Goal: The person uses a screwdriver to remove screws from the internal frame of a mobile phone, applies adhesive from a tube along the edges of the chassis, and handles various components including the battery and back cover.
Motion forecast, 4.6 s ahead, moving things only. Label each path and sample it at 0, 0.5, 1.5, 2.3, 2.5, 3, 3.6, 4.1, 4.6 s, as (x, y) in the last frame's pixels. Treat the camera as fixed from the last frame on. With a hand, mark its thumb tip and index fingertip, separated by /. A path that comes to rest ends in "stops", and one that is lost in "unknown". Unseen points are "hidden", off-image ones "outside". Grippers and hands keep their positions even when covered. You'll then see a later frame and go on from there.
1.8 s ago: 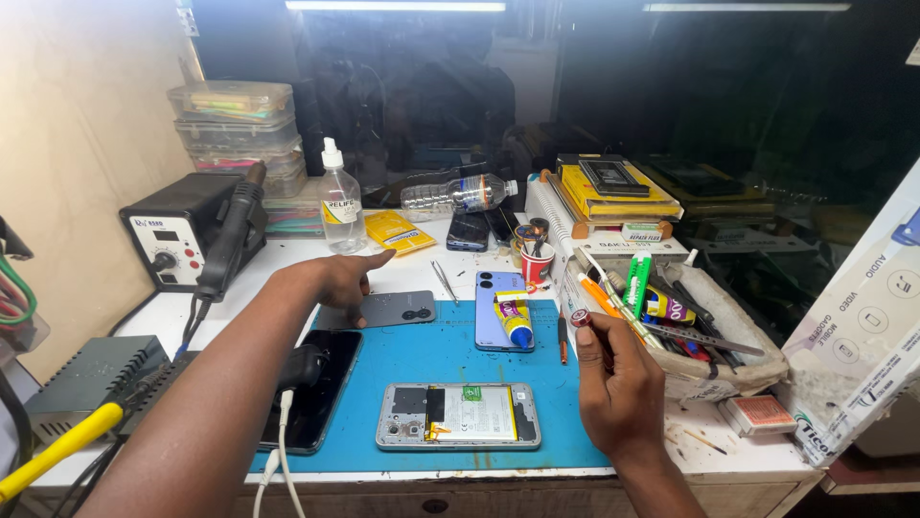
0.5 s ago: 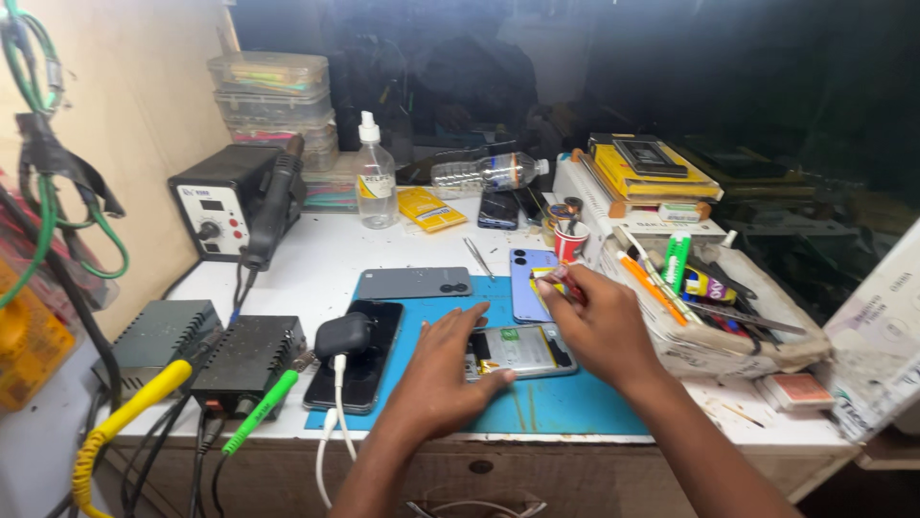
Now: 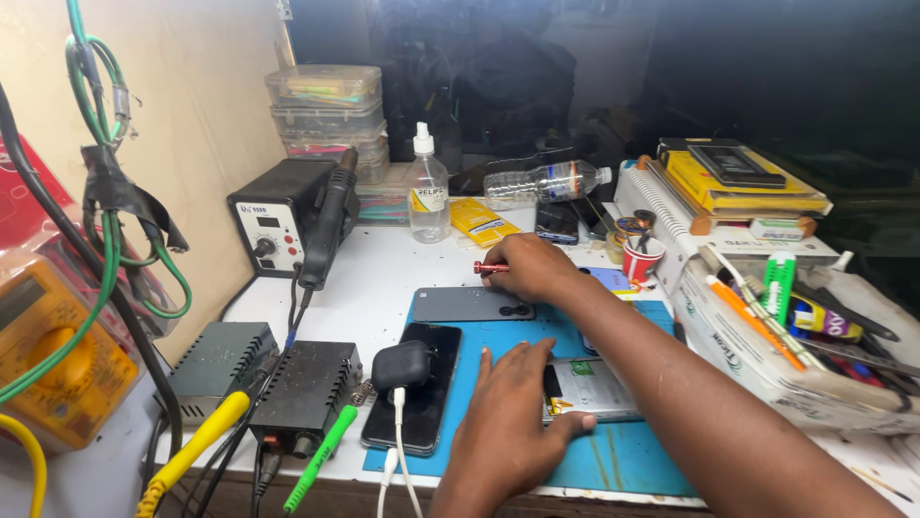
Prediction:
red precision screwdriver: (493, 268) (488, 271) (522, 248) (553, 330) (553, 354) (550, 366) (577, 292) (557, 315) (559, 318)
left hand: (592, 423)/(542, 340) (591, 418)/(542, 341) (512, 376)/(517, 333) (500, 372)/(507, 352) (509, 371)/(467, 312) (504, 370)/(463, 315) (514, 379)/(479, 324) (522, 384)/(492, 326) (522, 384)/(494, 328)
right hand: (489, 284)/(487, 269) (486, 286)/(483, 274) (512, 256)/(527, 264) (539, 354)/(545, 342) (542, 383)/(540, 362) (539, 392)/(535, 375) (577, 286)/(572, 276) (548, 320)/(572, 282) (546, 321)/(573, 281)

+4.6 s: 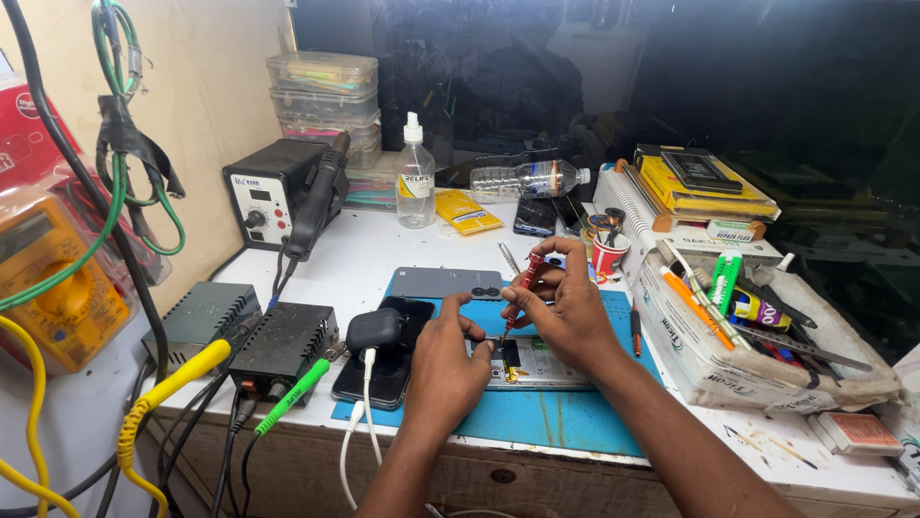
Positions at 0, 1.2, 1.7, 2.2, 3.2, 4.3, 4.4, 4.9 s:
red precision screwdriver: (523, 291) (520, 329) (518, 321) (519, 327) (536, 279) (517, 292) (516, 293) (507, 297)
right hand: (511, 292)/(538, 258) (503, 349)/(515, 339) (501, 338)/(506, 331) (502, 345)/(508, 339) (530, 270)/(559, 240) (506, 289)/(535, 258) (505, 290)/(532, 259) (499, 296)/(517, 263)

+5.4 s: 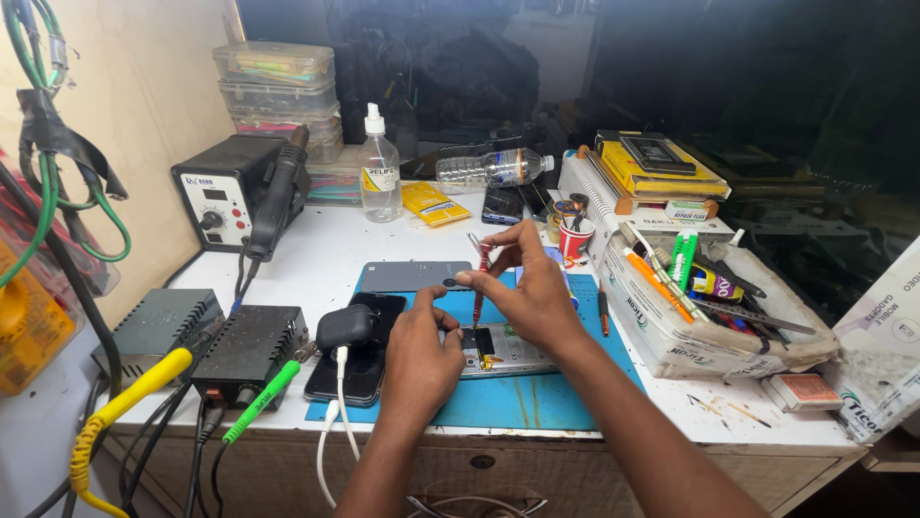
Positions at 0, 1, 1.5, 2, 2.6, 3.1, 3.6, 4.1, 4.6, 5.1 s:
red precision screwdriver: (480, 288) (478, 290) (485, 226) (427, 241) (426, 223) (577, 310) (569, 328) (569, 332) (579, 282) (601, 294)
left hand: (454, 338)/(438, 292) (452, 340)/(440, 296) (448, 335)/(444, 302) (456, 331)/(454, 313) (470, 331)/(458, 310) (514, 391)/(490, 317) (511, 392)/(486, 318) (512, 395)/(485, 318) (511, 393)/(486, 318) (511, 391)/(495, 326)
right hand: (467, 279)/(490, 250) (475, 288)/(490, 259) (470, 241)/(474, 210) (418, 262)/(430, 254) (421, 235)/(434, 233) (570, 321)/(574, 312) (560, 350)/(558, 336) (569, 348)/(561, 340) (583, 299)/(575, 300) (589, 292)/(628, 262)

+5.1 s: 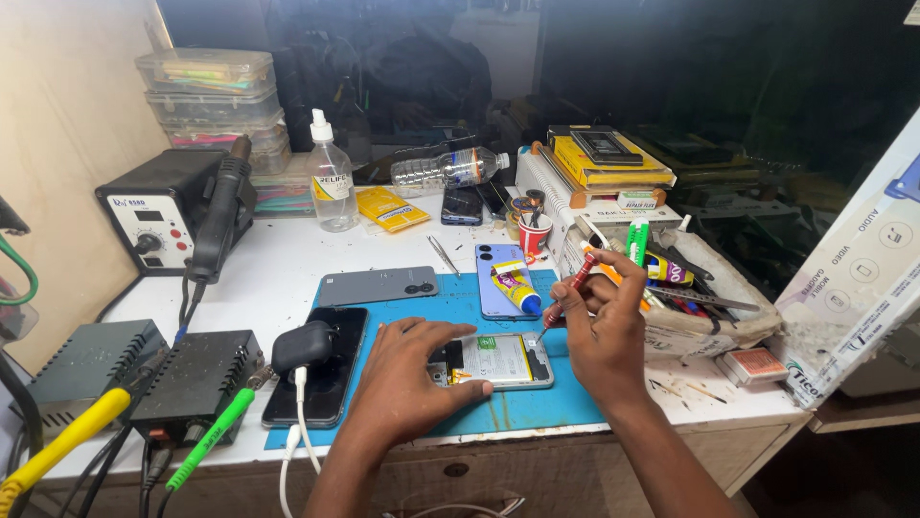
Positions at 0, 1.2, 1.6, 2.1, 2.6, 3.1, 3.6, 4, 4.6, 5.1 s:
red precision screwdriver: (571, 291) (553, 299) (543, 307) (541, 302) (541, 304) (539, 305) (533, 269) (406, 252) (382, 268) (426, 254)
left hand: (489, 397)/(469, 331) (490, 397)/(466, 330) (491, 398)/(467, 332) (491, 398)/(467, 333) (493, 398)/(466, 335) (490, 399)/(466, 334) (489, 392)/(463, 331) (486, 390)/(460, 328) (465, 360)/(452, 314) (342, 296)/(392, 323)
right hand: (559, 289)/(594, 256) (543, 296)/(573, 264) (529, 309)/(557, 271) (538, 306)/(558, 277) (542, 302)/(561, 277) (535, 310)/(564, 280) (523, 282)/(536, 232) (401, 267)/(402, 254) (386, 281)/(388, 272) (420, 269)/(432, 273)

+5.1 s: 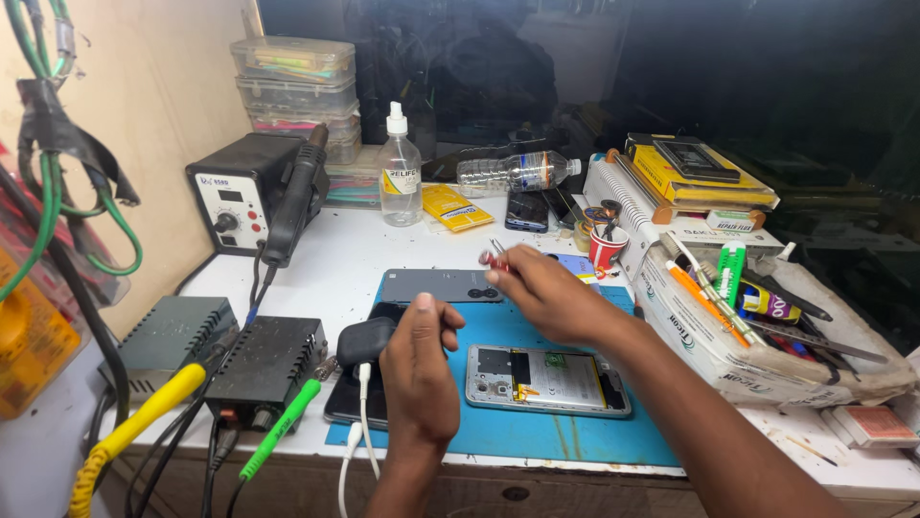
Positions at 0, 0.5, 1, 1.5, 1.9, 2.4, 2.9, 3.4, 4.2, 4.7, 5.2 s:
red precision screwdriver: (496, 262) (481, 341) (479, 337) (475, 347) (481, 342) (503, 273) (493, 294) (491, 296) (486, 300) (477, 308) (478, 307)
left hand: (417, 300)/(461, 333) (385, 310)/(446, 356) (381, 318)/(448, 358) (384, 321)/(448, 363) (387, 323)/(449, 362) (384, 324)/(448, 365) (383, 321)/(447, 363) (388, 324)/(451, 362) stops
right hand: (490, 278)/(499, 283) (479, 360)/(486, 348) (475, 352)/(483, 344) (478, 356)/(479, 343) (479, 356)/(480, 344) (498, 268)/(517, 236) (472, 292)/(507, 249) (469, 297)/(503, 255) (466, 303)/(496, 259) (469, 304)/(482, 268) (465, 316)/(480, 265)

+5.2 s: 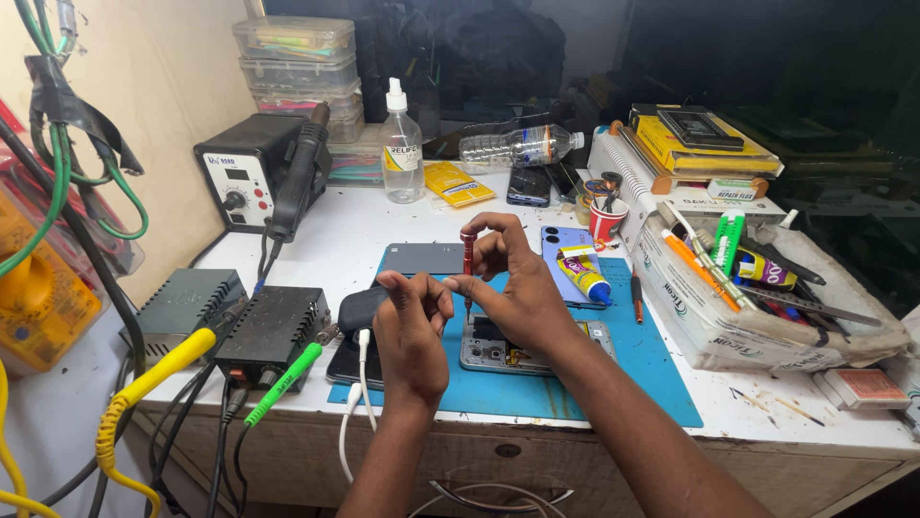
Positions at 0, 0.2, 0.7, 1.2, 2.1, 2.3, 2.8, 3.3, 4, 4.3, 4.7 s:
red precision screwdriver: (467, 273) (463, 273) (470, 262) (497, 235) (439, 230) (438, 230) (456, 230) (492, 228) (508, 300) stops
left hand: (379, 284)/(443, 326) (378, 284)/(441, 325) (441, 295)/(444, 284) (465, 313)/(455, 320) (460, 282)/(450, 300) (461, 281)/(453, 307) (465, 273)/(448, 284) (453, 262)/(449, 271) (445, 265)/(435, 257) stops
right hand: (455, 283)/(469, 233) (462, 278)/(463, 229) (473, 261)/(472, 220) (492, 237)/(517, 191) (438, 249)/(442, 239) (437, 248)/(442, 239) (452, 243)/(464, 235) (486, 242)/(497, 239) (505, 313)/(506, 311) stops

